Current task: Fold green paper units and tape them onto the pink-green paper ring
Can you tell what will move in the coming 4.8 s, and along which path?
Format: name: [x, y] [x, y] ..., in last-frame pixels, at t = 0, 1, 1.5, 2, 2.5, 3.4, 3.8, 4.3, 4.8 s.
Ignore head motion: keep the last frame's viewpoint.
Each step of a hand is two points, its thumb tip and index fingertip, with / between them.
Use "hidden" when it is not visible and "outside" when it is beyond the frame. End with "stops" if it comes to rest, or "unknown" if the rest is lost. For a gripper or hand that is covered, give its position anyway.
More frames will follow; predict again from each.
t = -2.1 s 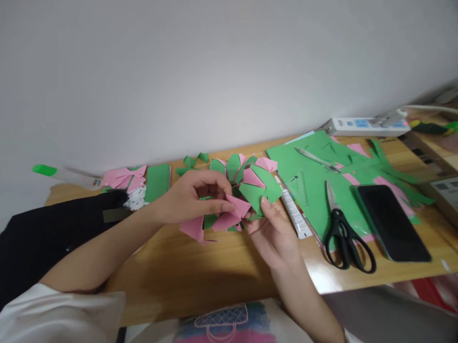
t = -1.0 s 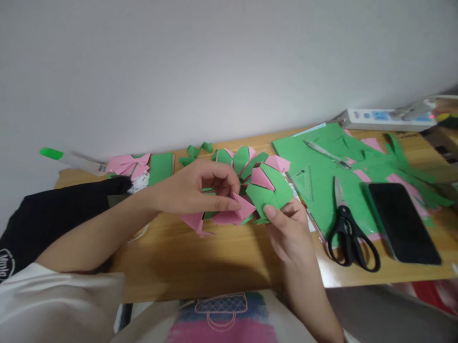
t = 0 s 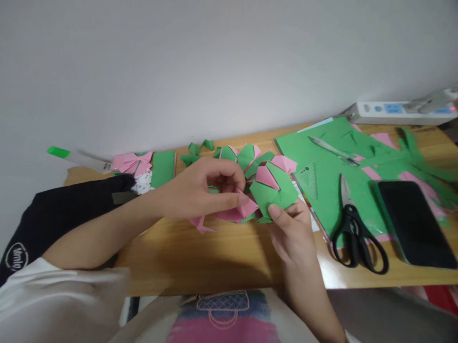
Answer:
pink-green paper ring: [243, 187] [246, 185] [248, 185] [251, 185] [250, 189] stops
left hand: [258, 201]/[234, 201] [259, 201]/[241, 198] [261, 195]/[242, 195] [261, 196]/[246, 195] [256, 209]/[242, 203] [257, 208]/[246, 207] [258, 209]/[245, 208] [261, 209]/[250, 206] [255, 213]/[246, 204]
right hand: [269, 205]/[274, 202] [265, 202]/[268, 186] [262, 205]/[269, 194] [265, 206]/[268, 196] [276, 212]/[287, 217] [284, 213]/[290, 216] [278, 215]/[286, 219] [270, 216]/[274, 209] [266, 217]/[268, 207]

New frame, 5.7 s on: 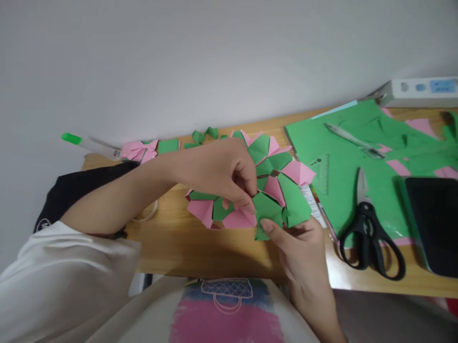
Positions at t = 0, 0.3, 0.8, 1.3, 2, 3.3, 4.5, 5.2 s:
pink-green paper ring: [253, 185] [254, 184] [253, 183] [247, 181] [229, 184] [221, 186] [220, 177] [222, 161]
left hand: [254, 209]/[244, 211] [257, 207]/[246, 211] [262, 209]/[249, 213] [252, 211]/[236, 218] [207, 221]/[215, 212] [215, 240]/[215, 233] [198, 232]/[199, 220] [213, 198]/[213, 174]
right hand: [258, 219]/[263, 207] [259, 217]/[262, 207] [257, 216]/[260, 206] [249, 219]/[255, 217] [245, 243]/[248, 227] [232, 239]/[236, 238] [245, 222]/[226, 204] [235, 190]/[223, 170]

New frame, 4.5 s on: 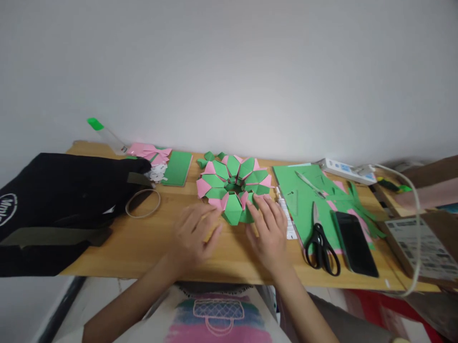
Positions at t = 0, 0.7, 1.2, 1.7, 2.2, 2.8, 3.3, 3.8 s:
pink-green paper ring: [235, 187] [234, 176] [234, 177] [241, 187] [240, 189] [242, 183] stops
left hand: [219, 222]/[219, 213] [230, 200]/[232, 183] [224, 191]/[231, 184] [235, 209]/[243, 192] [193, 214]/[198, 205] [150, 214]/[153, 217] [164, 208]/[165, 206] [206, 189]/[205, 182]
right hand: [251, 220]/[245, 202] [245, 198]/[239, 182] [249, 196]/[236, 182] [277, 205]/[260, 187] [264, 216]/[255, 218] [273, 193]/[268, 195] [278, 222]/[280, 226] [280, 225]/[281, 226]

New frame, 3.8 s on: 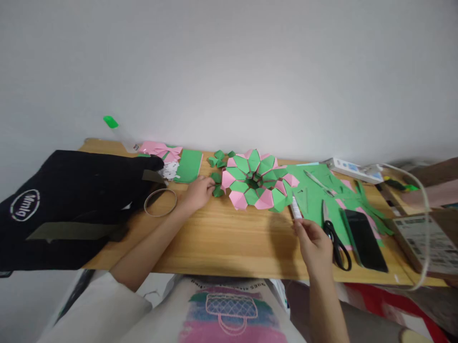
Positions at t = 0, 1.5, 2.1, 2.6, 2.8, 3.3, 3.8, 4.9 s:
folded green paper unit: [218, 191] [246, 251] [248, 240] [246, 237] [245, 240] [242, 242] [242, 244] [237, 260]
left hand: [218, 187]/[216, 180] [231, 248]/[234, 259] [245, 236]/[244, 242] [243, 237]/[242, 239] [245, 239]/[245, 242] [246, 240]/[243, 237] [245, 240]/[245, 243] [244, 245]/[243, 253]
right hand: [294, 222]/[293, 223] [248, 247]/[248, 244] [258, 231]/[254, 230] [255, 233]/[254, 232] [255, 234]/[252, 234] [254, 238]/[252, 243] [250, 237]/[248, 233] [256, 255]/[245, 252]

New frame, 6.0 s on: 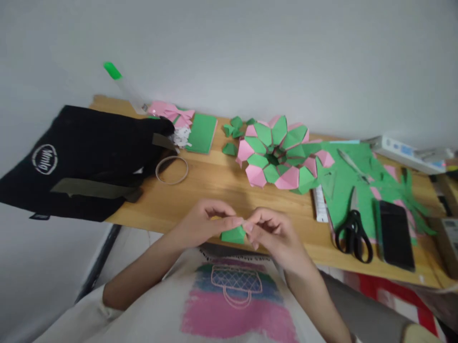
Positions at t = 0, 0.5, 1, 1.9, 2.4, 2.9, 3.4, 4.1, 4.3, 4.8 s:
folded green paper unit: [234, 233] [154, 211] [167, 235] [228, 304] [247, 332] [254, 274] [262, 280] [263, 296] [257, 305] [194, 237]
thin tape roll: [172, 170] [166, 170] [149, 217] [219, 275] [241, 303] [248, 254] [256, 245] [242, 246] [240, 248] [204, 209]
black-handled scissors: [354, 226] [354, 226] [354, 226] [354, 226] [354, 226] [395, 231] [361, 280] [330, 271] [329, 269] [360, 242]
left hand: [245, 221]/[237, 231] [160, 201]/[161, 210] [175, 230]/[167, 240] [233, 304]/[223, 322] outside/[235, 332] [239, 259]/[247, 265] [252, 271]/[264, 280] [259, 292]/[255, 299] [258, 297]/[253, 304] [202, 231]/[202, 238]
right hand: [240, 227]/[248, 237] [186, 178]/[177, 177] [188, 217]/[179, 214] [246, 261]/[247, 255] [329, 215]/[326, 218] [390, 241]/[376, 245] [363, 334]/[321, 255] [325, 291]/[332, 297] [327, 288]/[330, 294] [346, 246]/[355, 264]

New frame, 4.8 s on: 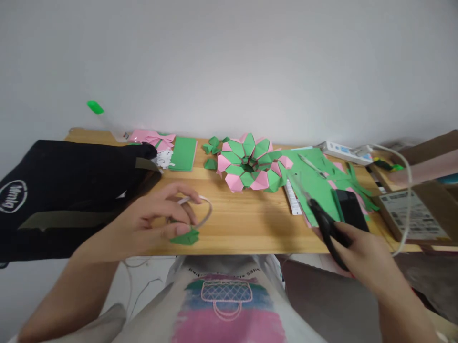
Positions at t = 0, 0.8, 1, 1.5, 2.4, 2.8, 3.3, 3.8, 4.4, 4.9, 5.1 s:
folded green paper unit: [185, 235] [177, 198] [189, 201] [229, 204] [234, 204] [233, 206] [233, 208] [231, 207] [235, 206] [245, 211] [254, 227]
thin tape roll: [192, 212] [180, 187] stops
black-handled scissors: [323, 222] [319, 213] stops
small white piece of tape: hidden hidden hidden [239, 189] [251, 174] [252, 198] [240, 206] [239, 204] [241, 206] [249, 213] [258, 230]
left hand: [191, 228]/[192, 236] [180, 193]/[177, 203] [187, 193]/[188, 205] [225, 191]/[225, 207] [237, 199]/[237, 206] [235, 201]/[235, 207] [238, 205]/[240, 211] [237, 205]/[239, 211] [236, 200]/[236, 209] [248, 209]/[249, 218] [255, 221]/[254, 233]
right hand: [315, 229]/[326, 243] [323, 215]/[333, 232] [316, 203]/[315, 202] [241, 195]/[240, 203] [244, 204]/[250, 180] [253, 202]/[255, 208] [246, 208]/[248, 217] [246, 207]/[248, 216] [241, 211]/[250, 218] [250, 215]/[254, 223] [308, 215]/[307, 218]

